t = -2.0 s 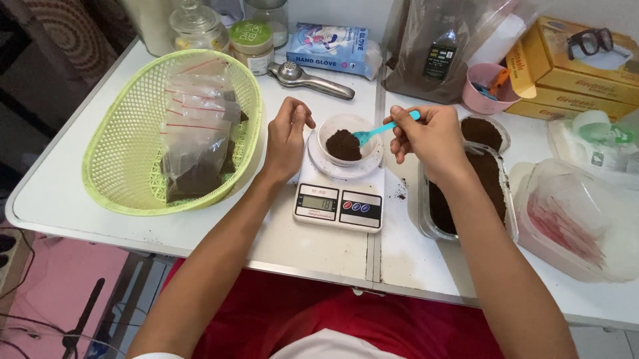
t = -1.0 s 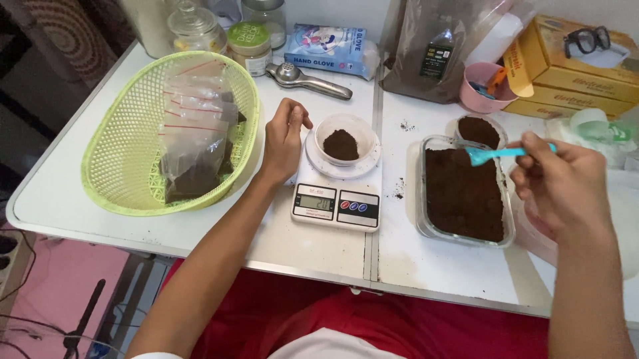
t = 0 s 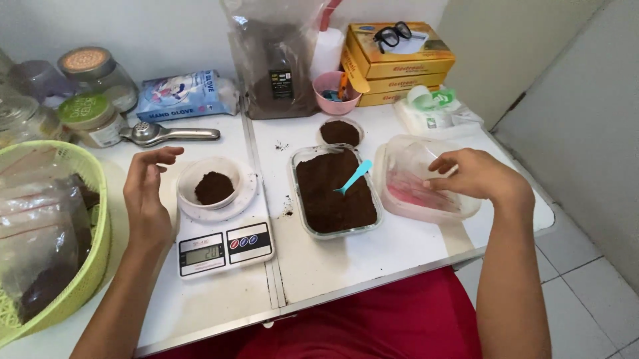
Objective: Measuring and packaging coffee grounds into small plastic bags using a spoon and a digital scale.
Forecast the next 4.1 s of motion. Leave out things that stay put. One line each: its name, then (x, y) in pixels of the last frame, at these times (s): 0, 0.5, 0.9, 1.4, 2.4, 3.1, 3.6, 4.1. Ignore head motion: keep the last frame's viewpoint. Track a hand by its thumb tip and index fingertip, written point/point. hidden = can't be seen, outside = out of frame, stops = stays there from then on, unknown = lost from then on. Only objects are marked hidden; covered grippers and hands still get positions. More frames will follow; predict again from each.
small clear zip bag with red seal: (429, 184) (425, 166) (398, 133) (245, 218) (249, 216) (251, 215) (253, 209) (246, 212)
left hand: (146, 163)/(173, 156) (140, 170)/(161, 166) (165, 168)/(171, 165) (271, 240)/(235, 164) (273, 227)/(247, 172) (279, 227)/(249, 171) (279, 235)/(237, 162) (273, 238)/(240, 163)
right hand: (426, 187)/(433, 171) (423, 161)/(422, 157) (397, 128)/(391, 124) (248, 219)/(256, 221) (249, 215)/(249, 218) (256, 207)/(248, 206) (271, 195)/(265, 200) (262, 196)/(260, 207)

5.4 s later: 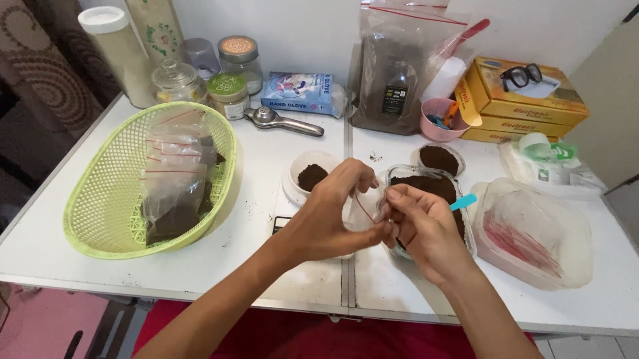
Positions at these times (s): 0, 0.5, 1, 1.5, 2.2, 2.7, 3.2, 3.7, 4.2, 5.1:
teal plastic spoon: (457, 204) (457, 204) (457, 204) (457, 204) (457, 204) (449, 205) (434, 194) (438, 182) (449, 160) (342, 161)
small clear zip bag with red seal: (368, 209) (365, 217) (361, 222) (368, 232) (354, 228) (308, 155) (280, 159) (287, 165) (272, 159) (281, 167)
left hand: (388, 228)/(368, 194) (383, 238)/(373, 201) (375, 258)/(380, 213) (378, 274)/(391, 214) (366, 258)/(369, 228) (328, 157)/(321, 134) (294, 147)/(289, 135) (296, 156)/(294, 147) (287, 157)/(278, 135) (295, 162)/(289, 149)
right hand: (390, 193)/(381, 202) (385, 209)/(370, 203) (372, 241)/(366, 243) (377, 245)/(361, 250) (363, 239)/(350, 242) (453, 186)/(479, 193) (432, 182)/(430, 197) (438, 163)/(447, 181) (465, 142)/(448, 152) (349, 152)/(341, 160)

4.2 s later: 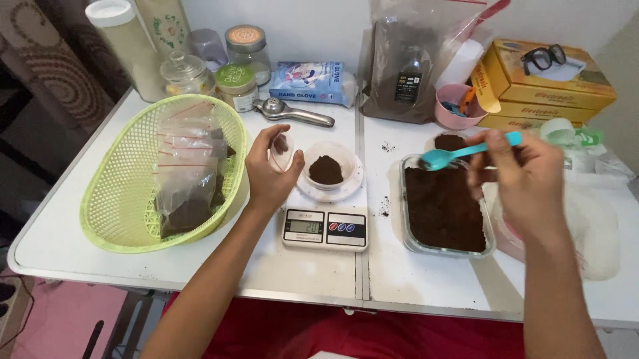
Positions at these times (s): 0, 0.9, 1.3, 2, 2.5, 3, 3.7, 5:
teal plastic spoon: (469, 151) (355, 154) (343, 165) (349, 163) (361, 152) (354, 148) (343, 153) (336, 156)
small clear zip bag with red seal: (283, 153) (292, 160) stops
left hand: (297, 150)/(288, 128) (306, 155)/(300, 141) (305, 154)/(300, 141) (305, 157)/(301, 145) (312, 162)/(301, 146) stops
right hand: (486, 131)/(467, 143) (361, 144)/(353, 153) (348, 157)/(339, 162) (355, 158)/(344, 159) (375, 146)/(363, 148) (368, 139)/(356, 141) (355, 151)/(343, 149) (350, 149)/(333, 151)

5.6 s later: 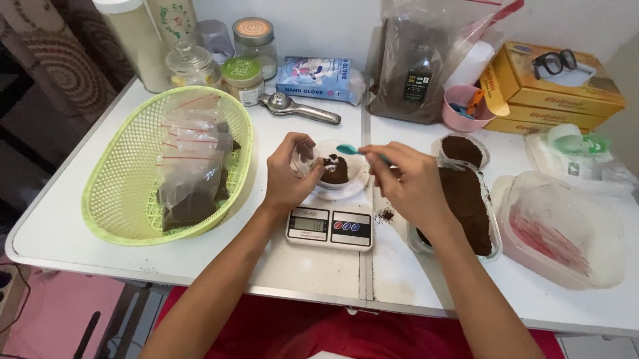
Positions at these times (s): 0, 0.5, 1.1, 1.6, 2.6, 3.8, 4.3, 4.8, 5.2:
teal plastic spoon: (360, 153) (358, 174) (365, 152) (328, 161) (345, 170) (352, 178) (363, 158) (363, 176) (371, 167)
small clear zip bag with red seal: (303, 160) (305, 161) (306, 160) (306, 164) (312, 165) (312, 167) (313, 167) (309, 162) (306, 160)
left hand: (320, 158)/(312, 147) (318, 157)/(314, 148) (322, 159)/(313, 146) (327, 161)/(315, 147) (329, 164)/(323, 150) (328, 164)/(323, 150) (329, 164)/(324, 151) (324, 161)/(320, 148) (321, 156)/(316, 147)
right hand: (372, 153)/(364, 151) (368, 166)/(354, 173) (383, 143)/(366, 147) (341, 163)/(329, 158) (351, 180)/(345, 176) (360, 187)/(354, 179) (371, 170)/(363, 164) (374, 173)/(362, 179) (382, 164)/(372, 166)

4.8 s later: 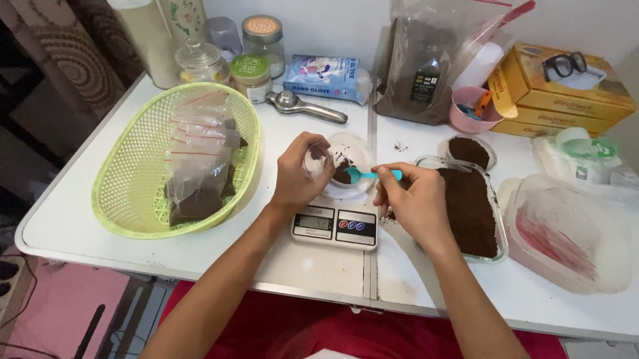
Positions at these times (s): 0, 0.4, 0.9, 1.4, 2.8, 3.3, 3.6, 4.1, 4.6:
teal plastic spoon: (370, 176) (378, 166) (371, 152) (346, 160) (360, 187) (375, 178) (363, 187) stops
right hand: (381, 172)/(369, 178) (390, 163)/(380, 166) (386, 149)/(371, 147) (354, 160)/(348, 158) (368, 191)/(364, 181) (386, 180)/(379, 175) (374, 192)/(366, 185) (376, 187)/(369, 181) (373, 186)/(367, 182)

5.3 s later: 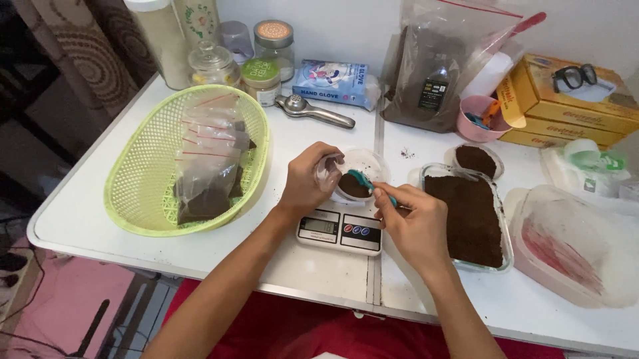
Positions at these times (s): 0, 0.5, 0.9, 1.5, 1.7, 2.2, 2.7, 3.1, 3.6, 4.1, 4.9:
teal plastic spoon: (371, 186) (374, 191) (372, 192) (380, 182) (380, 182) (385, 181) (393, 170) (355, 167) (389, 169) (369, 175) (361, 172)
small clear zip bag with red seal: (326, 172) (326, 170) (326, 170) (325, 168) (324, 168) (324, 168) (325, 167) (326, 171) (324, 165) (320, 156) (323, 150)
small translucent plastic weighing bowl: (358, 176) (358, 176) (358, 176) (358, 176) (358, 176) (358, 176) (358, 176) (358, 176) (358, 176) (353, 176) (359, 155)
left hand: (341, 167)/(341, 156) (340, 167)/(340, 156) (338, 166)/(340, 158) (338, 167)/(337, 158) (337, 167)/(337, 157) (336, 167)/(336, 156) (338, 165)/(334, 153) (340, 171)/(337, 158) (336, 166)/(335, 156) (329, 159)/(332, 143) (336, 147)/(337, 135)
right hand: (378, 193)/(375, 182) (380, 195)/(378, 187) (381, 192)/(371, 189) (392, 183)/(384, 181) (392, 183)/(383, 181) (397, 180)/(388, 180) (406, 170)/(395, 167) (364, 164)/(356, 165) (402, 166)/(394, 164) (373, 183)/(371, 175) (371, 186)/(363, 178)

